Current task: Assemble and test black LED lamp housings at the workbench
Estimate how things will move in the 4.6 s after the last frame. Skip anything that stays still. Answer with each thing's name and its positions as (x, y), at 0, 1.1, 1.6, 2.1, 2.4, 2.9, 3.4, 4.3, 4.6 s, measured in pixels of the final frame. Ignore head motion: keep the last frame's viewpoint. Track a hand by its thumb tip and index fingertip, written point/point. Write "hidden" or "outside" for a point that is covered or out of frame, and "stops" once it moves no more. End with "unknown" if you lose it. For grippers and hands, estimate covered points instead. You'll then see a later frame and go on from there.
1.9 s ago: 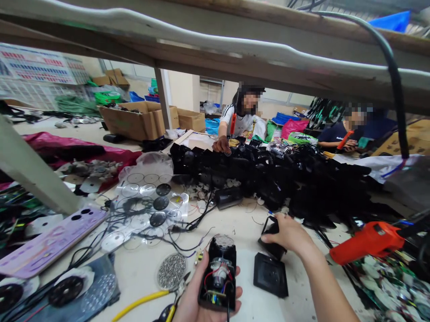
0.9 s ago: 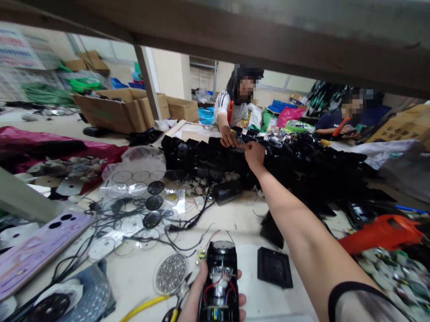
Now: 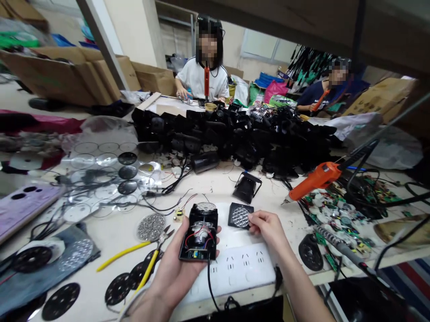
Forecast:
black lamp housing with wiring and power cord: (200, 234) (209, 238) (200, 235) (196, 235) (193, 238) (199, 242) (198, 269) (204, 268) (205, 267)
clear faceted lens disc: (205, 207) (215, 210) (235, 194) (228, 201) (226, 203) (230, 195) (171, 218) (170, 242) (165, 231)
left hand: (193, 219)/(210, 221) (204, 219)/(218, 226) (196, 217)/(210, 223) (191, 218)/(206, 223) (189, 221)/(205, 225) (192, 222)/(212, 229) (189, 241)/(218, 261) (196, 241)/(221, 256) (192, 241)/(222, 260)
right hand: (247, 214)/(249, 222) (224, 209)/(220, 213) (241, 198)/(240, 200) (234, 196)/(233, 201) (232, 198)/(232, 202) (229, 190)/(228, 193) (174, 210)/(176, 213) (173, 234)/(177, 232) (169, 223)/(171, 221)

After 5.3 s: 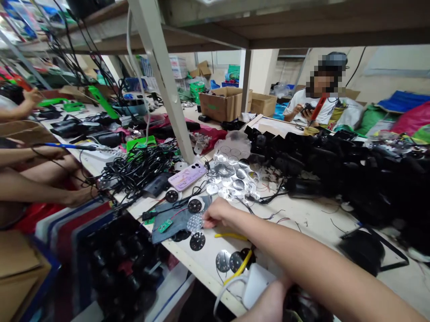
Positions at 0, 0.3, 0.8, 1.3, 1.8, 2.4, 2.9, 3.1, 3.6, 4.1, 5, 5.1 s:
black lamp housing with wiring and power cord: (309, 318) (306, 320) (315, 290) (314, 280) (317, 279) (312, 276) (315, 274) (313, 274) (325, 290) (328, 292) (331, 297) (336, 301)
clear faceted lens disc: (369, 285) (369, 285) (369, 285) (357, 281) (359, 282) (367, 284) (370, 283) (374, 280) (373, 268) (371, 269) (357, 273) (364, 277)
clear faceted lens disc: (196, 223) (195, 221) (214, 222) stops
right hand: (195, 213)/(198, 217) (199, 211)/(200, 215) (405, 291)/(393, 293) (366, 282)/(357, 284) (362, 283)/(357, 285) (366, 282)/(360, 285) (372, 286)/(371, 284) (380, 285)/(372, 272) (383, 276)/(371, 269) (382, 285)/(365, 272) (387, 259)/(356, 263) (381, 247)/(343, 253)

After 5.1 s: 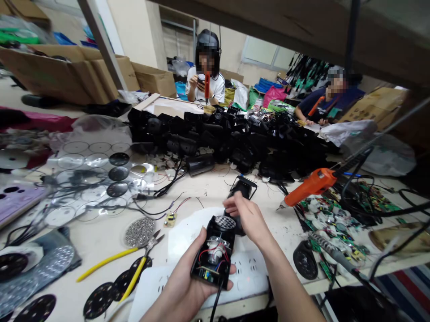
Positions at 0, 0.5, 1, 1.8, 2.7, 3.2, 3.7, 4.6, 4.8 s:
black lamp housing with wiring and power cord: (214, 252) (217, 263) (199, 246) (193, 240) (189, 233) (192, 229) stops
clear faceted lens disc: (225, 222) (216, 220) (207, 219) (199, 213) (189, 208) (189, 204) (188, 203) (188, 203) (191, 205)
left hand: (211, 230)/(225, 240) (215, 234)/(229, 247) (196, 228)/(210, 236) (183, 222)/(206, 227) (196, 249)/(191, 225) (202, 244)/(187, 217) (203, 243)/(187, 215) (202, 241)/(186, 215) (200, 244)/(191, 215)
right hand: (233, 193)/(220, 209) (212, 197)/(209, 230) (240, 194)/(250, 174) (238, 197)/(247, 179) (216, 256)/(213, 258) (207, 252)/(208, 260) (210, 242)/(210, 244) (208, 246)/(206, 248) (212, 254)/(202, 256)

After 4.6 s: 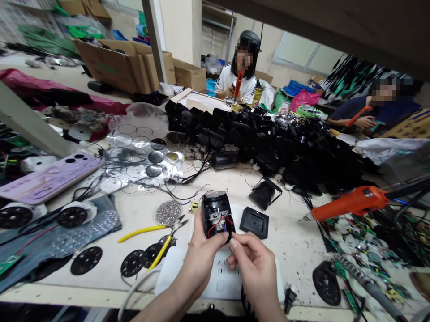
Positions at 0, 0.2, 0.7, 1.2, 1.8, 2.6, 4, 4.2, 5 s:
black lamp housing with wiring and power cord: (217, 216) (217, 218) (221, 218) (224, 230) (228, 233) (225, 221) (227, 227) (228, 228) (231, 225)
black housing cover with bracket: (265, 193) (265, 193) (265, 193) (265, 193) (265, 193) (265, 193) (243, 210) (240, 210) (239, 214)
clear faceted lens disc: (215, 194) (217, 196) (225, 197) (228, 208) (235, 213) (232, 200) hidden hidden hidden
left hand: (227, 233)/(210, 205) (224, 235)/(215, 206) (229, 237)/(222, 211) (236, 248)/(225, 222) (238, 253)/(232, 227) (235, 242)/(224, 214) (214, 206)/(234, 216) (215, 206)/(236, 217) (215, 203)/(239, 216)
right hand: (233, 240)/(228, 241) (234, 248)/(223, 247) (230, 253)/(229, 243) (247, 230)/(243, 231) (245, 230)/(235, 233) (255, 206)/(257, 191) (242, 232)/(255, 199) (239, 231)/(251, 201) (237, 236)/(247, 202)

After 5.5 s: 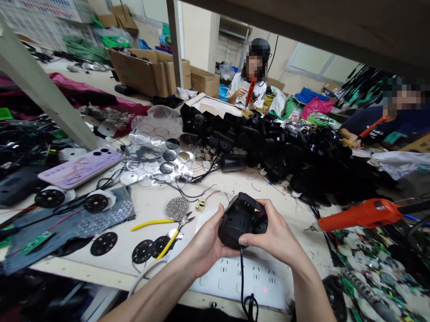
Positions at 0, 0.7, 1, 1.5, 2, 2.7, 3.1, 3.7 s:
black lamp housing with wiring and power cord: (237, 224) (237, 225) (235, 226) (235, 230) (254, 260) (249, 254) (257, 261) (268, 270)
black housing cover with bracket: (245, 216) (244, 218) (241, 218) (244, 229) (265, 263) (251, 247) (258, 253) (269, 261)
left hand: (223, 203)/(244, 218) (224, 205)/(244, 218) (237, 214)/(238, 217) (246, 252)/(228, 208) (266, 286)/(252, 230) (237, 236)/(254, 258) (241, 240)/(263, 270) (259, 252)/(273, 276)
right hand: (242, 237)/(252, 206) (241, 239)/(251, 209) (236, 241)/(247, 210) (292, 233)/(271, 198) (264, 239)/(255, 222) (291, 219)/(263, 221) (295, 227)/(270, 232) (292, 231)/(273, 240)

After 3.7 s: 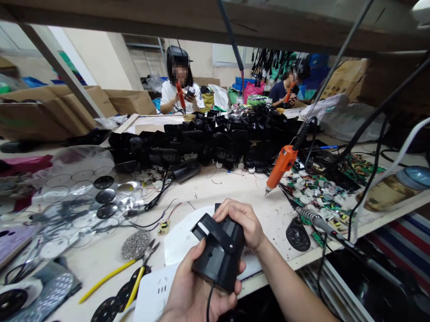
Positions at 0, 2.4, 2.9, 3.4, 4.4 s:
black lamp housing with wiring and power cord: (220, 251) (222, 258) (241, 262) (254, 301) (249, 315)
black housing cover with bracket: (220, 243) (216, 246) (249, 259) (265, 299) (260, 310)
left hand: (212, 240)/(235, 252) (223, 244)/(231, 261) (262, 298)/(239, 248) outside/(234, 257) outside/(241, 283)
right hand: (228, 207)/(217, 224) (240, 273)/(234, 282) (296, 246)/(285, 235) (268, 262)/(260, 264) (271, 256)/(254, 265)

